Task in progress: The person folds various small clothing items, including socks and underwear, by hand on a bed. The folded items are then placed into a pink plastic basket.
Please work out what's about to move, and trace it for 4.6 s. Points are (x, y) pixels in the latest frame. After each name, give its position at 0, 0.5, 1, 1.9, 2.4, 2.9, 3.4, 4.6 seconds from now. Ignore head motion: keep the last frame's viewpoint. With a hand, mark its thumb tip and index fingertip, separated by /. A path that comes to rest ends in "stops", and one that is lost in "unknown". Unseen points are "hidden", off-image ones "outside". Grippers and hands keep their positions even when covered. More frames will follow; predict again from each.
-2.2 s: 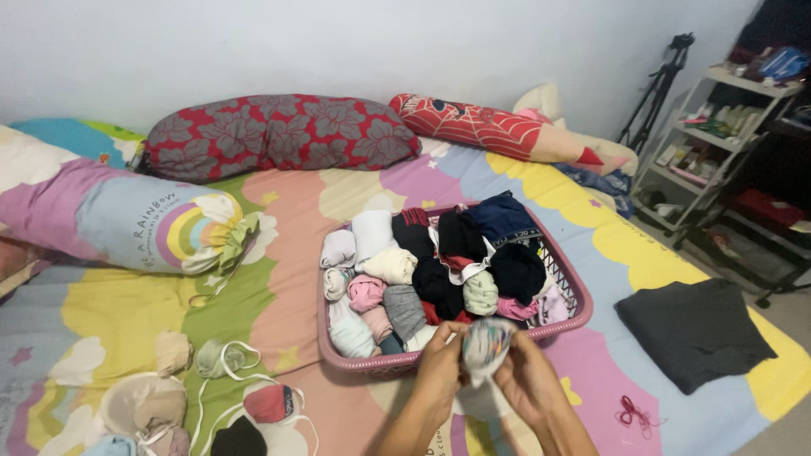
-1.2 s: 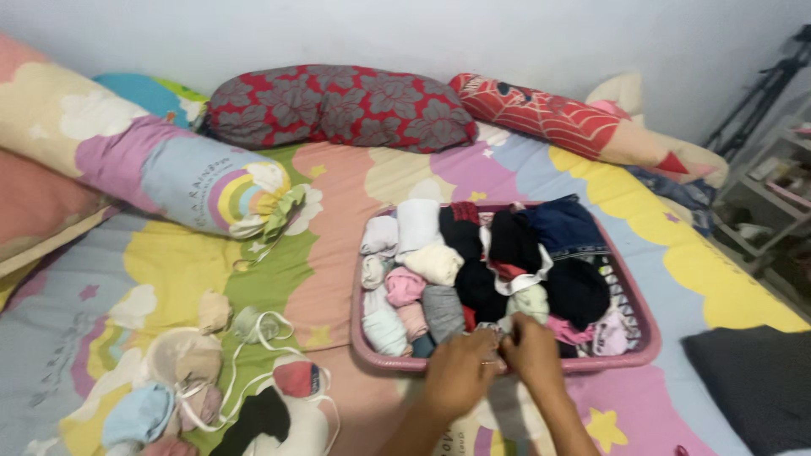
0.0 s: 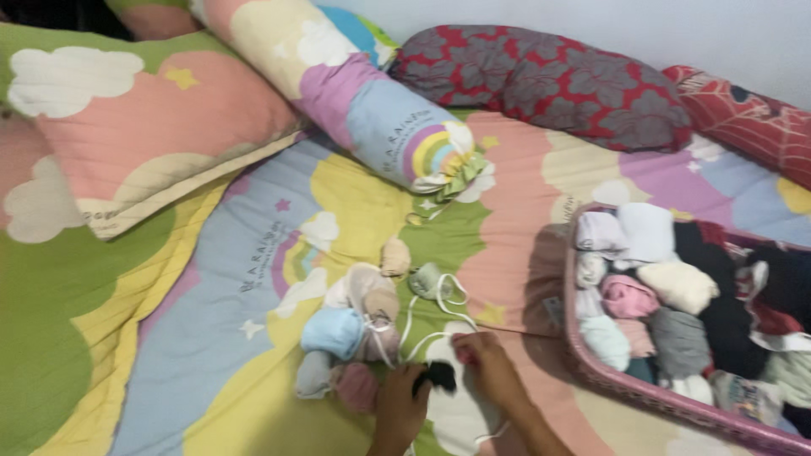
black sock: (437, 377) (482, 342) (771, 324) hidden hidden hidden hidden hidden
red and grey sock: (468, 355) (503, 319) (805, 354) hidden hidden hidden hidden hidden
sage green rolled garment: (428, 280) (428, 280) (428, 280) (428, 280) (428, 280) (428, 280) (428, 280) (661, 289)
peach rolled garment: (395, 258) (395, 258) (395, 258) (395, 258) (395, 258) (395, 258) (395, 258) (571, 245)
tan rolled garment: (381, 304) (381, 304) (381, 304) (381, 304) (381, 304) (426, 286) (470, 270) (694, 311)
pale pinkish-white rolled garment: hidden hidden hidden hidden hidden (355, 293) (368, 299) (550, 276)
light blue folded garment: (332, 332) (332, 332) (332, 332) (332, 332) (332, 332) (345, 329) (354, 330) (354, 330)
long white strap: (437, 317) (437, 317) (437, 317) (437, 317) (437, 317) (437, 317) (437, 317) (545, 330)
round cream bra pad: (361, 286) (361, 286) (361, 286) (361, 286) (361, 286) (376, 284) (410, 306) (410, 306)
left hand: (429, 387)/(424, 370) (468, 315)/(489, 304) (765, 340)/(748, 318) (663, 428)/(681, 391) (382, 357)/(358, 313) (356, 356)/(345, 348) (368, 308)/(364, 287) (557, 282)/(568, 228)
right hand: (465, 357)/(452, 340) (501, 332)/(499, 295) outside (729, 387)/(729, 364) (417, 350)/(415, 323) (379, 305)/(391, 289) (450, 278)/(461, 276) (643, 293)/(667, 273)

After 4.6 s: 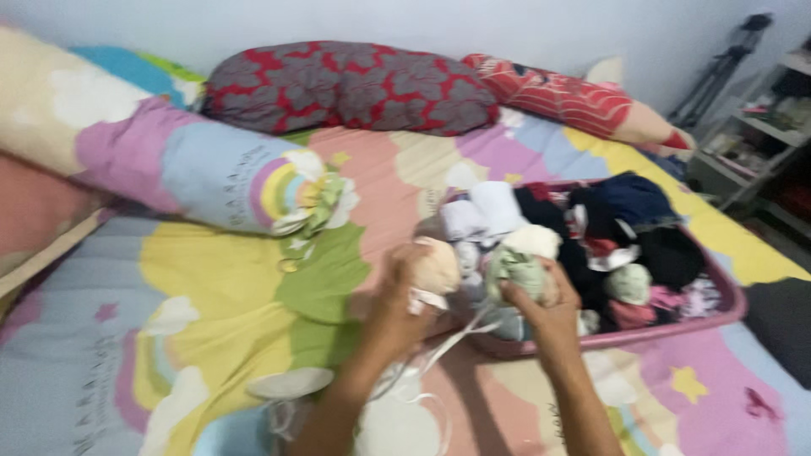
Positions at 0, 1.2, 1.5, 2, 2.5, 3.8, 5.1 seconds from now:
sage green rolled garment: (520, 272) hidden hidden (576, 319) stops
peach rolled garment: (433, 266) (561, 310) (554, 316) (546, 296) stops
tan rolled garment: (549, 289) (652, 319) (632, 320) stops
pale pinkish-white rolled garment: (424, 300) (548, 336) (543, 333) (535, 327) stops
light blue folded garment: (234, 434) (234, 434) (234, 434) (234, 434) (259, 432) (545, 297) (591, 263)
mauve rolled garment: (287, 422) (287, 422) (287, 422) (287, 422) (287, 422) (587, 296) (591, 280)
long white strap: (437, 355) (441, 406) (441, 406) (441, 406) (441, 406) (441, 406) (519, 409)
round cream bra pad: (291, 383) (291, 383) (291, 383) (291, 383) (300, 340) (313, 343) (313, 343)
left hand: (433, 303)/(425, 249) (550, 333)/(552, 267) (540, 332)/(554, 281) (378, 367)/(378, 330) outside/(238, 408) (539, 278)/(535, 278) (559, 245)/(566, 258)
right hand: (507, 288)/(520, 260) (566, 337)/(568, 290) (551, 336)/(550, 285) (385, 361)/(401, 312) (315, 374)/(300, 350) (567, 318)/(589, 270) (523, 368)/(513, 294)

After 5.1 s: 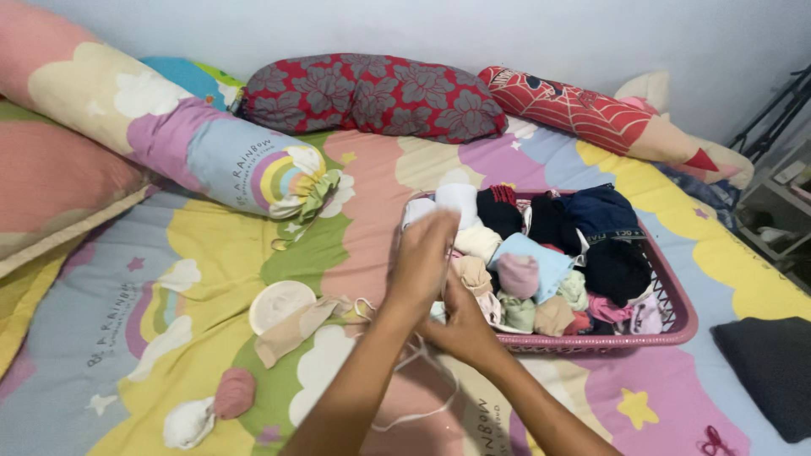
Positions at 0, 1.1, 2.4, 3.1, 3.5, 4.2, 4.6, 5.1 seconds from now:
long white strap: (418, 361) (398, 346) (459, 351) (574, 319) (626, 311) (693, 259) (646, 282) (636, 308)
left hand: (449, 218)/(461, 232) (386, 330)/(389, 332) (464, 351)/(453, 330) (587, 364)/(589, 369) (605, 305)/(609, 311) (674, 324)/(675, 324) (648, 254)/(648, 256) (638, 323)/(631, 328)
right hand: (413, 320)/(423, 262) (454, 289)/(447, 316) (451, 308)/(435, 320) (576, 274)/(569, 299) (659, 271)/(631, 281) (732, 216)/(712, 237) (664, 243)/(637, 256) (639, 322)/(631, 317)

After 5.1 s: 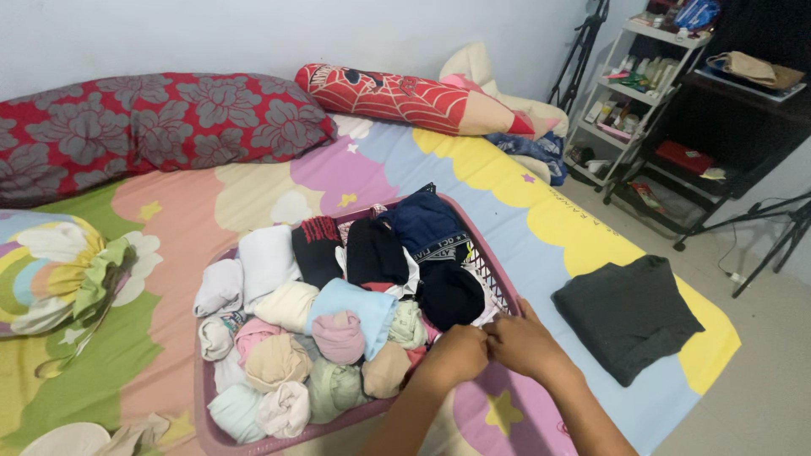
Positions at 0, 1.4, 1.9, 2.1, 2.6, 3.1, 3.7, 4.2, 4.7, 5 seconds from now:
white rolled garment: outside outside outside outside (150, 426) (220, 356) (244, 366) stops
dusty pink rolled garment: hidden hidden outside outside (167, 407) (251, 321) (261, 318) stops
round cream bra pad: (66, 442) (66, 442) (66, 442) (66, 442) (66, 442) (66, 442) (66, 442) (97, 455) (86, 436) (234, 332)
sheer beige sock: (133, 437) (133, 437) (133, 437) (133, 437) (133, 437) (133, 437) outside outside (113, 393) (255, 328)
left hand: (491, 343)/(487, 349) outside outside outside (169, 421)/(135, 389) (239, 377)/(228, 373) (149, 447)/(117, 437) outside (79, 448)/(76, 425) (188, 359)/(158, 331)
right hand: (490, 345)/(483, 341) outside outside outside (170, 429)/(151, 383) (252, 367)/(242, 322) (109, 453)/(92, 421) outside outside (253, 354)/(259, 325)

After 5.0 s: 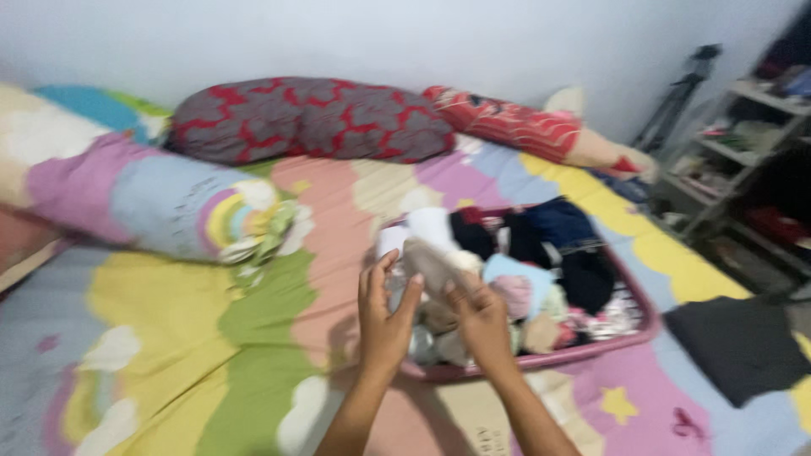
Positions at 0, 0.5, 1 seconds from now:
round cream bra pad: (437, 270) (571, 227) hidden
left hand: (415, 279)/(397, 254) (544, 220)/(527, 201) (536, 264)/(529, 237)
right hand: (448, 290)/(447, 271) (584, 231)/(593, 220) (542, 254)/(540, 237)

